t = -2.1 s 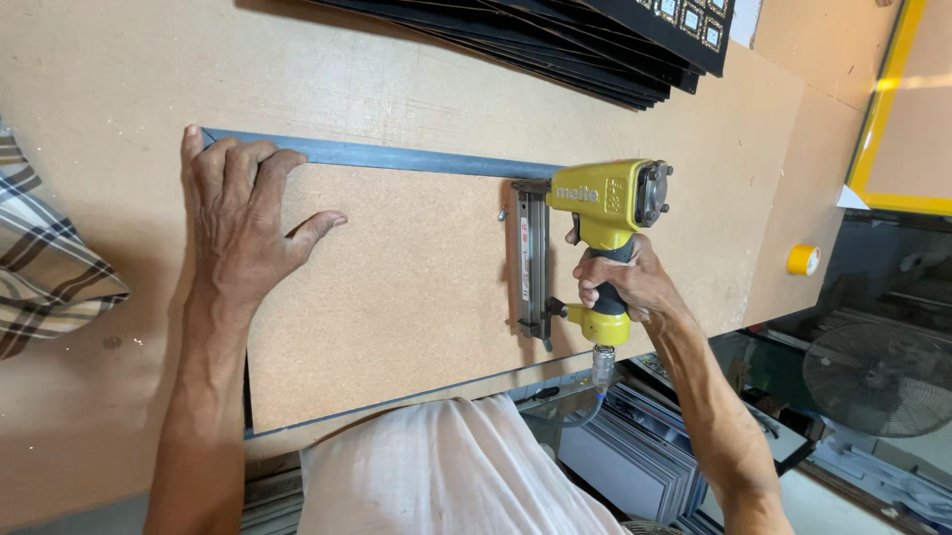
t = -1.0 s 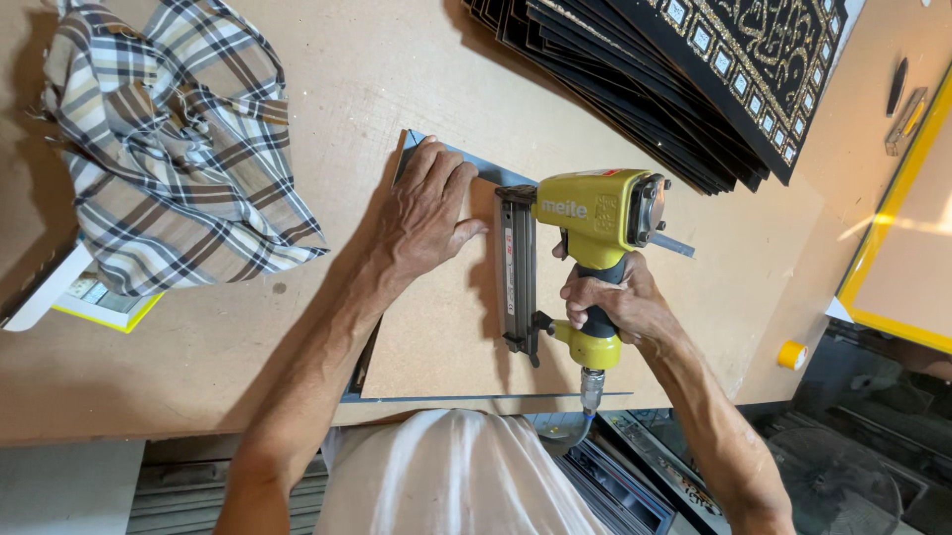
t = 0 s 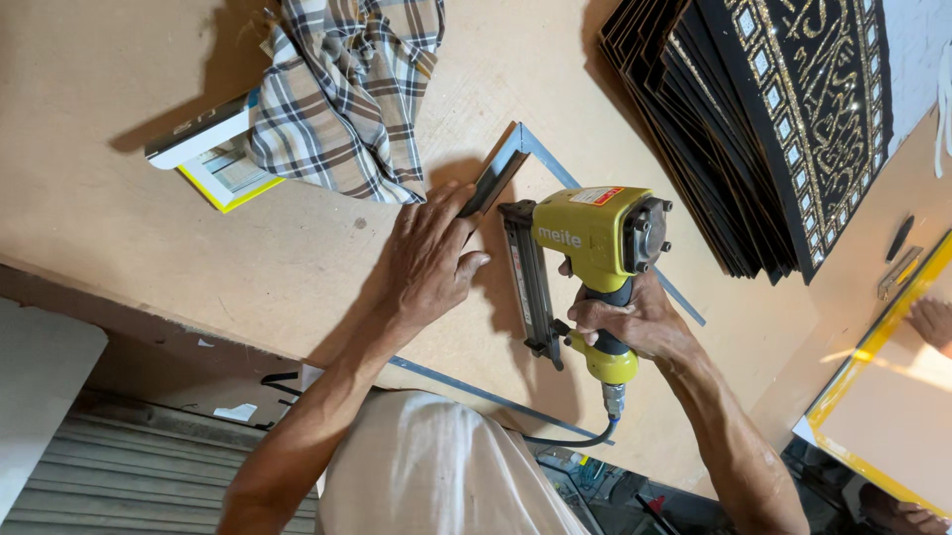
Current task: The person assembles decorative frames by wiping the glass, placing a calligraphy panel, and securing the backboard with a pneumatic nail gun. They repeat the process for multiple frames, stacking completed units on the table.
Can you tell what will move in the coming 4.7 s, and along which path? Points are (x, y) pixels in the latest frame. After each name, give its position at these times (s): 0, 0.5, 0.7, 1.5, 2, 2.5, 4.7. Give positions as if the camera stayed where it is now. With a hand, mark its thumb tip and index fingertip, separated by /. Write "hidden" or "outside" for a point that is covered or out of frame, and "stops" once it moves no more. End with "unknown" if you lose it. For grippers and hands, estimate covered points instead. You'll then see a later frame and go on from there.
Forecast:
yellow pneumatic nail gun: (591, 272) (588, 266) (607, 310) (651, 457) (659, 486) (647, 470) (641, 436)
calligraphy frame with backboard: (513, 320) (510, 320) (510, 323) (570, 301) (615, 315) (559, 269) (559, 269)
left hand: (486, 256)/(470, 221) (483, 259)/(473, 218) (481, 260)/(474, 206) (552, 428)/(571, 386) (553, 419)/(573, 384) (554, 374)/(567, 344) (542, 272)/(547, 246)
right hand: (579, 317)/(569, 270) (578, 316)/(566, 275) (593, 362)/(582, 311) (634, 482)/(639, 442) (645, 516)/(648, 469) (631, 486)/(637, 453) (629, 452)/(626, 419)

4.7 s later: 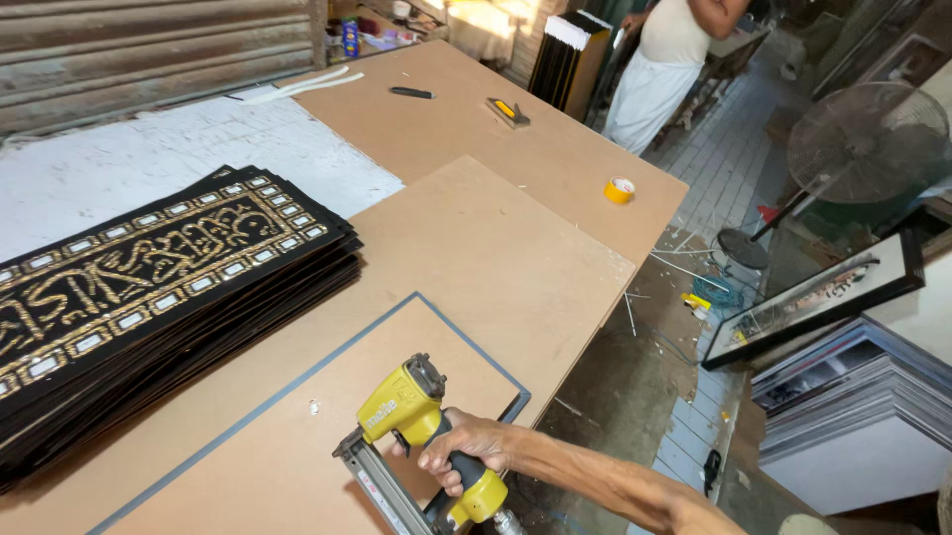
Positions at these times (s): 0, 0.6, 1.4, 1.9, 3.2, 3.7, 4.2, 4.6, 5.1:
yellow pneumatic nail gun: (419, 438) outside outside outside outside outside outside outside outside
calligraphy frame with backboard: (312, 468) (347, 468) (289, 484) (286, 482) (324, 463) (323, 463) (323, 470) (340, 462) (338, 467)
left hand: (277, 508)/(253, 500) outside outside outside outside outside outside outside outside/(384, 517)
right hand: (426, 462)/(402, 452) outside outside outside outside outside outside outside outside/(483, 522)

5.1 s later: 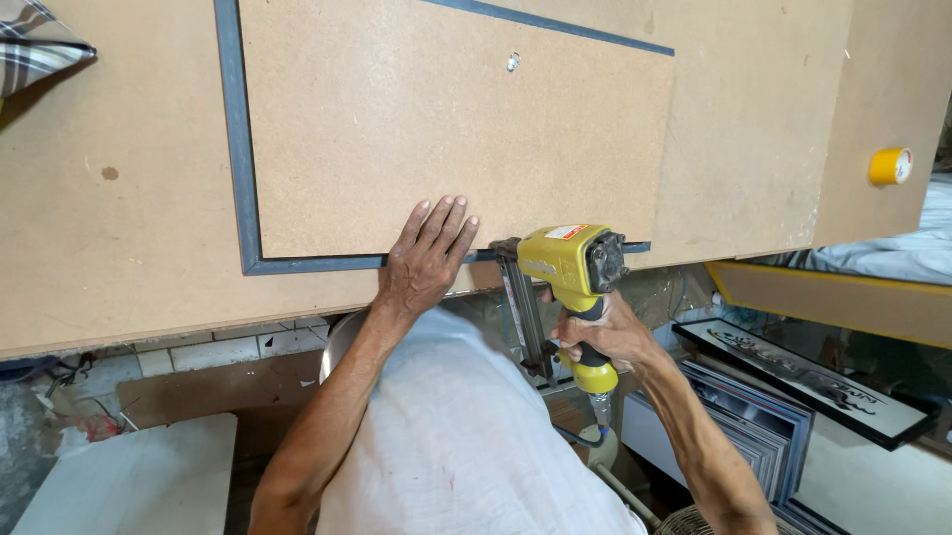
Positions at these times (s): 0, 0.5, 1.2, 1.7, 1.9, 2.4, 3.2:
yellow pneumatic nail gun: (570, 293) (568, 298) (691, 296) (706, 289) (737, 265) (852, 177) (852, 177)
calligraphy frame with backboard: (454, 134) (456, 131) (437, 149) (434, 137) (438, 144) (431, 140) (594, 213)
left hand: (458, 243)/(475, 217) (460, 243)/(475, 217) (559, 248)/(568, 213) (562, 245)/(577, 218) (558, 247)/(573, 224) (324, 136)/(258, 99) outside
right hand: (562, 344)/(549, 303) (563, 342)/(551, 303) (644, 337)/(635, 301) (656, 339)/(645, 304) (695, 305)/(682, 273) (686, 179)/(699, 185) (776, 317)/(771, 312)

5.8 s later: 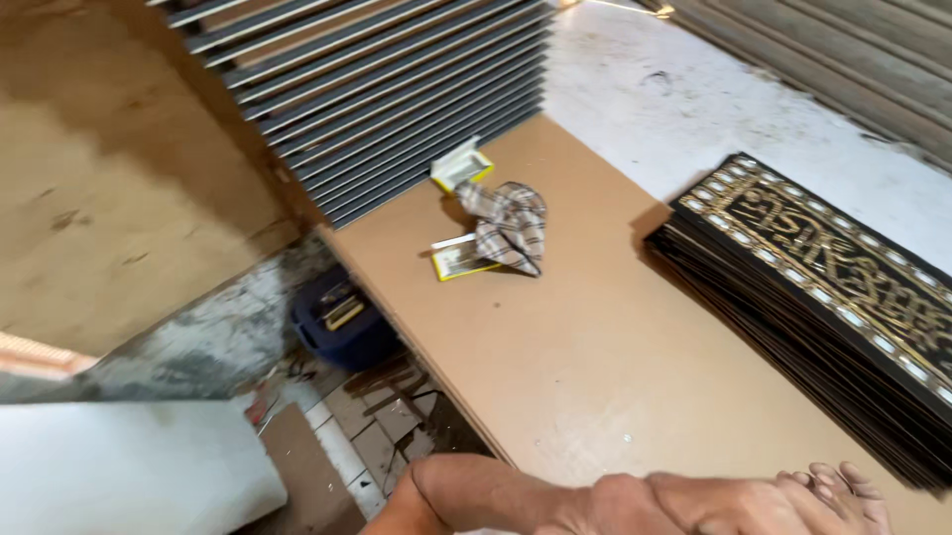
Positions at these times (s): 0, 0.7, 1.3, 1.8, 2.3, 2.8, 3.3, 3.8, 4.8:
empty glass frame with gray border: hidden outside outside (449, 16) (667, 433) (676, 452) (676, 452) (676, 452) (647, 467)
plaid cloth: (510, 226) (510, 226) (510, 226) (510, 226) (510, 226) (518, 228) (565, 339) (633, 500) outside
right hand: (836, 466)/(848, 456) (515, 45)/(512, 21) outside (712, 65)/outside (636, 531)/(675, 516) outside outside/(631, 521) (646, 523)/(638, 525) outside

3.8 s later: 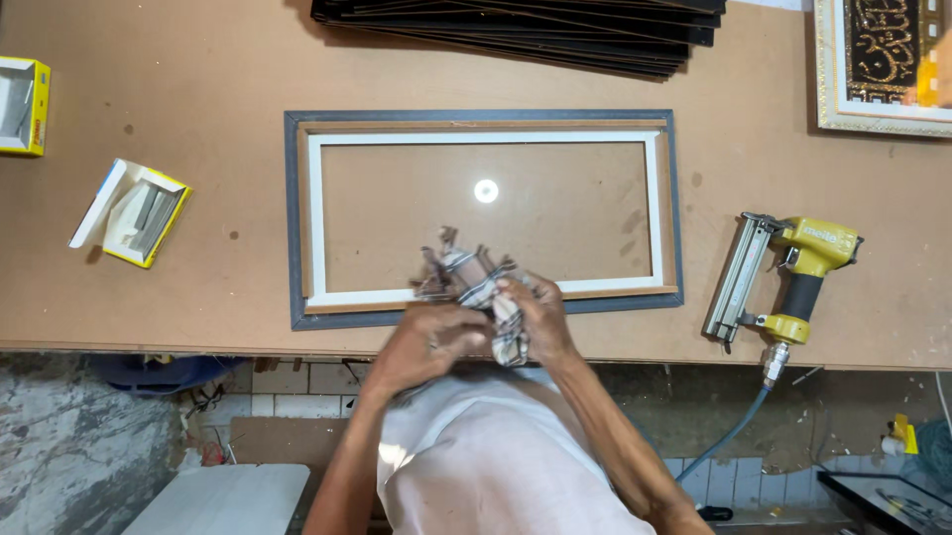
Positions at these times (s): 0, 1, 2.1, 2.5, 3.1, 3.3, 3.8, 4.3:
empty glass frame with gray border: (485, 215) (490, 229) (472, 226) (477, 227) (488, 223) (479, 227) (463, 221) (458, 229)
plaid cloth: (479, 290) (669, 366) (740, 235) (622, 231) (418, 238) (363, 218) (588, 275) (604, 278)
left hand: (460, 326)/(462, 311) (467, 133)/(469, 134) (341, 470)/(362, 475) (291, 240)/(264, 218) (321, 199)/(303, 178) (317, 194)/(299, 176) (306, 206)/(294, 178) (306, 209)/(295, 181)
right hand: (509, 283)/(506, 289) (700, 382)/(698, 374) (779, 245)/(795, 227) (623, 251)/(625, 235) (437, 305)/(410, 267) (349, 295)/(344, 237) (569, 271)/(631, 268) (575, 287)/(636, 257)

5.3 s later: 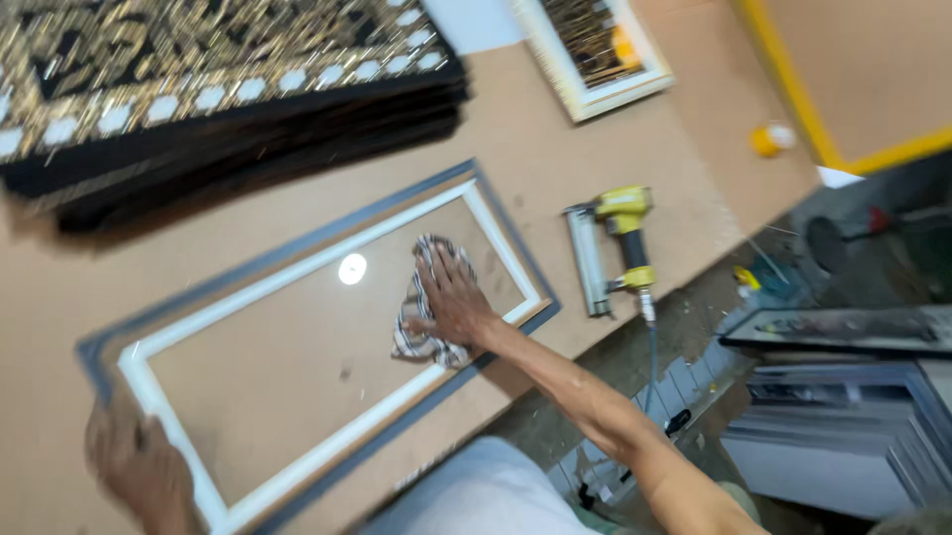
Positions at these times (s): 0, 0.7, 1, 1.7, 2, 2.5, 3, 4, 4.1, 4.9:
empty glass frame with gray border: (327, 349) (360, 296) (374, 272) (350, 305) (347, 303) (344, 304) (352, 310) (360, 310) (364, 307) (342, 330)
plaid cloth: (431, 305) (411, 281) (452, 274) (230, 369) (273, 434) (280, 430) (457, 282) (419, 268) (353, 298) (461, 264)
right hand: (406, 327)/(423, 260) (408, 283)/(401, 245) (433, 302)/(424, 241) (244, 402)/(168, 394) (291, 439)/(231, 472) (302, 435)/(258, 458) (457, 327)/(428, 270) (406, 298)/(390, 238) (348, 335)/(319, 276) (440, 278)/(454, 222)

